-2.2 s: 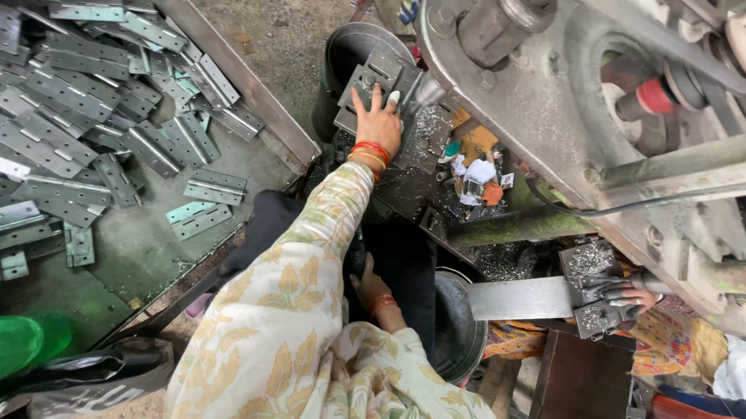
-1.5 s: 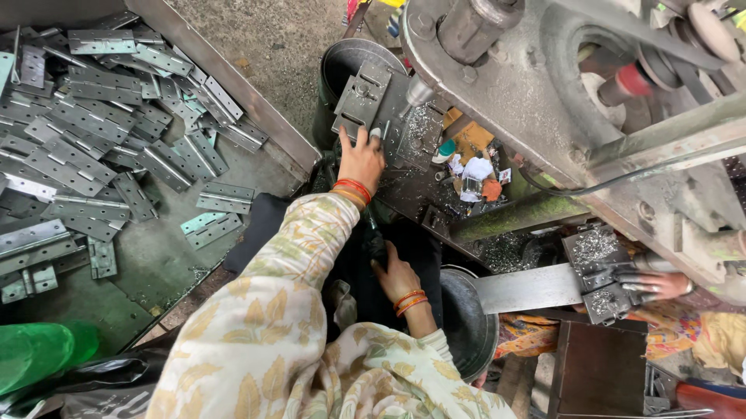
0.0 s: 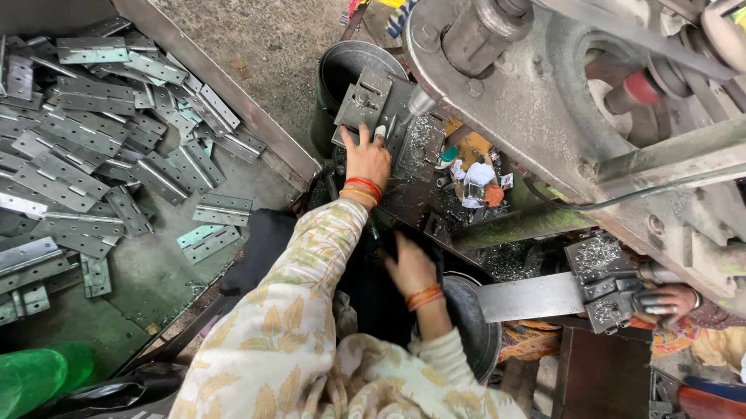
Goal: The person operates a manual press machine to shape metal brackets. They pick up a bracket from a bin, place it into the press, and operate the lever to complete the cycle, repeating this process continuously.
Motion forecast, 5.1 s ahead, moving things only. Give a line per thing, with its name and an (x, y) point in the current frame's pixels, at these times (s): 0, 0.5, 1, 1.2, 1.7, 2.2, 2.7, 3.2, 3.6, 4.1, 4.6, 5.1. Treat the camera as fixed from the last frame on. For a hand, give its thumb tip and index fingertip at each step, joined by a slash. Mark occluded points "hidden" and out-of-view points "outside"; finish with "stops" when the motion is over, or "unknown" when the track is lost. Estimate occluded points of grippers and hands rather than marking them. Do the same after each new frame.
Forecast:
steel hinge: (393, 132) (390, 123) (394, 112) (397, 110) (394, 108) (390, 102) (396, 95) (396, 95) (396, 95) hidden hidden hidden
steel hinge: (209, 241) (209, 241) (209, 241) (209, 241) (209, 241) (209, 241) (220, 227) (226, 229) (213, 216) (396, 121) (388, 120) (395, 109)
black-handled press lever: (382, 247) (366, 262) (363, 265) (375, 261) (374, 264) (367, 274) (378, 258) (381, 258) (378, 262) (377, 261) (382, 247) (362, 271)
left hand: (385, 155)/(379, 154) (383, 153)/(379, 145) (385, 144)/(381, 141) (385, 139)/(383, 136) (388, 142)/(381, 140) (398, 145)/(393, 126) (222, 228)/(225, 220) (225, 241)/(203, 213) (219, 217)/(197, 192) (384, 172)/(383, 149) (371, 157)/(369, 153) (379, 149)/(375, 144)
right hand: (383, 256)/(396, 233) (364, 284)/(382, 257) (360, 291)/(377, 263) (375, 286)/(390, 259) (372, 286)/(387, 261) (365, 286)/(381, 262) (380, 272)/(386, 251) (385, 268)/(390, 249) (380, 271)/(385, 252) (377, 277)/(385, 255) (383, 257)/(391, 239) (359, 293)/(379, 264)

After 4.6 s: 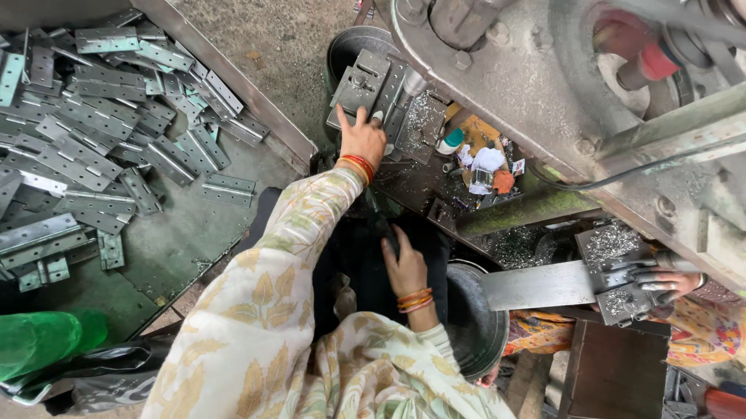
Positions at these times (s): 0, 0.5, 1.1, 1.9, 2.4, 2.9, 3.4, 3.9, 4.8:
steel hinge: (394, 105) (401, 94) (400, 86) (401, 98) (400, 86) (405, 93) (391, 99) (391, 129) (406, 138)
black-handled press lever: (385, 233) (367, 257) (367, 259) (372, 263) (369, 251) (368, 257) (374, 251) (385, 245) (380, 234)
left hand: (377, 143)/(376, 139) (385, 135)/(382, 130) (387, 130)/(386, 123) (391, 127)/(388, 123) (393, 115)/(388, 109) (397, 121)/(392, 118) (383, 134)/(377, 128) (377, 153)/(377, 142) (379, 124)/(373, 99)
right hand: (385, 242)/(395, 225) (364, 280)/(385, 252) (363, 279)/(383, 257) (369, 281)/(388, 262) (365, 272)/(384, 255) (363, 276)/(385, 258) (373, 270)/(391, 255) (381, 258)/(400, 243) (425, 148)/(432, 142)

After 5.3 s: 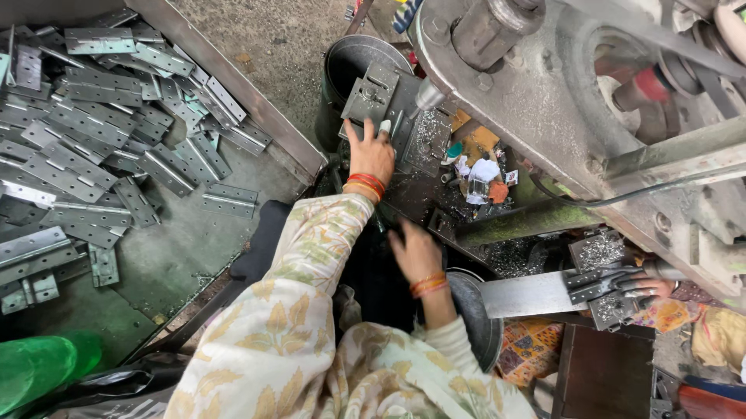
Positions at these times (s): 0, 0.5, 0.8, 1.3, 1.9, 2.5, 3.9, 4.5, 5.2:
steel hinge: (396, 128) (396, 121) (403, 112) (402, 106) (405, 103) (402, 98) (402, 98) hidden hidden
steel hinge: (230, 199) (230, 199) (230, 199) (230, 199) (230, 199) (230, 199) (329, 159) (405, 102) (403, 103)
black-handled press lever: (386, 247) (366, 258) (378, 253) (377, 256) (373, 263) (383, 264) (380, 265) (381, 260) (364, 263)
left hand: (389, 151)/(384, 147) (387, 156)/(384, 146) (390, 140)/(387, 137) (390, 130)/(386, 127) (395, 135)/(387, 132) (295, 147)/(296, 131) (314, 143)/(304, 99) (382, 160)/(376, 150) (385, 144)/(381, 135)
right hand: (391, 234)/(401, 220) (361, 279)/(378, 257) (374, 276)/(391, 252) (375, 279)/(390, 255) (368, 285)/(386, 258) (380, 279)/(392, 257) (377, 277)/(388, 256) (377, 277)/(388, 253) (355, 285)/(374, 259)

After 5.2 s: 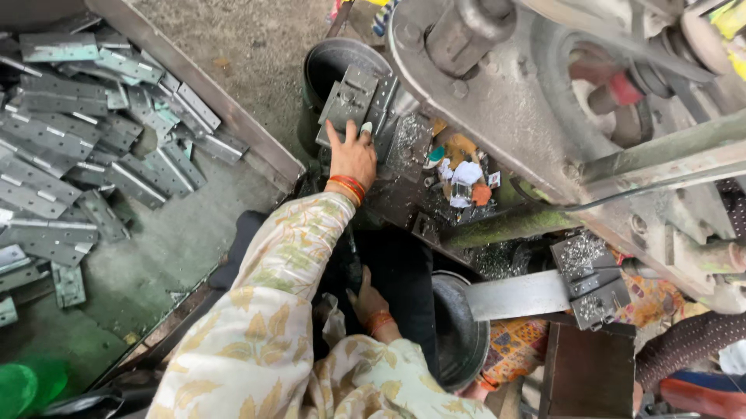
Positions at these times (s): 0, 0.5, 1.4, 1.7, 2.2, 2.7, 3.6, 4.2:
steel hinge: (384, 107) (386, 97) (385, 109) (385, 105) (383, 104) (380, 108) (376, 142) (378, 153)
black-handled press lever: (352, 268) (353, 267) (357, 268) (363, 263) (361, 265) (364, 259) (366, 254) (370, 252)
left hand: (368, 149)/(364, 139) (371, 137)/(371, 130) (375, 135)/(372, 129) (377, 130)/(374, 121) (375, 130)/(372, 120) (366, 147)/(366, 136) (359, 171)/(355, 164) (373, 151)/(363, 141)
right hand: (344, 289)/(363, 263) (350, 284)/(368, 261) (353, 286)/(371, 262) (359, 284)/(376, 261) (356, 285)/(373, 261) (360, 277)/(376, 252) (363, 274)/(381, 250) (405, 213)/(411, 200)

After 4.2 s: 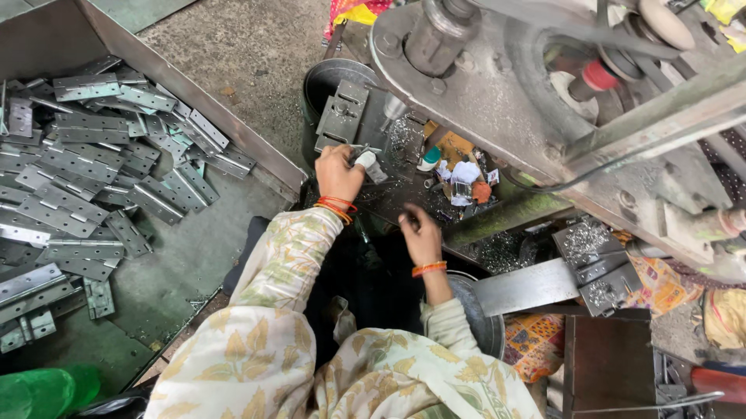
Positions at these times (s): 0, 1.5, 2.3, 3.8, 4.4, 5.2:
steel hinge: (368, 163) (365, 137) (370, 130) (361, 119) (361, 119) hidden
steel hinge: (157, 200) (157, 200) (157, 200) (157, 200) (149, 207) (337, 146)
black-handled press lever: (372, 258) (355, 272) (356, 272) (369, 272) (367, 275) (362, 276)
left hand: (365, 162)/(355, 154) (359, 170)/(356, 165) (357, 153)/(355, 150) (303, 149)/(309, 128) (173, 218)/(124, 220) (333, 160)/(316, 133)
right hand: (401, 219)/(407, 207) (354, 297)/(370, 270) (356, 290)/(371, 262) (367, 287)/(377, 266) (366, 287)/(373, 267) (360, 293)/(371, 268)

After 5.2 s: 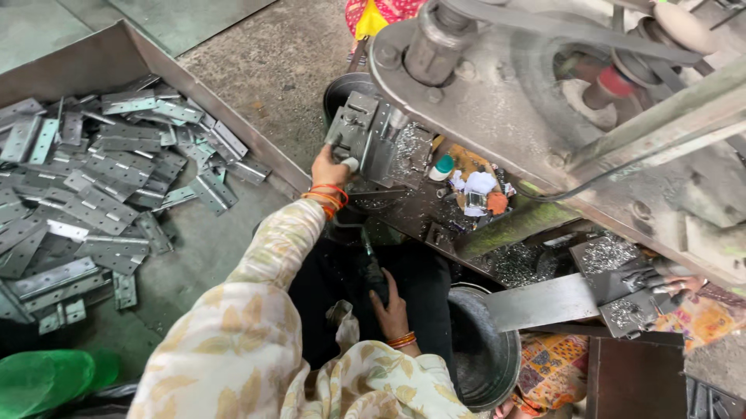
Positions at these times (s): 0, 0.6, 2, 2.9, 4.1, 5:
steel hinge: (356, 145) (384, 138) (386, 128) (386, 126) (373, 158) (385, 152)
black-handled press lever: (375, 277) (379, 262) (370, 285) (373, 290) (379, 260) (379, 260)
left hand: (352, 160)/(338, 134) (377, 172)/(372, 169) (379, 150)/(381, 142) (383, 151)/(380, 144) (370, 158)/(363, 148) (377, 175)/(374, 168)
right hand: (371, 293)/(384, 269) (378, 277)/(391, 257) (366, 305)/(386, 287) (366, 304)/(385, 295) (404, 233)/(412, 225) (388, 217)/(391, 205)

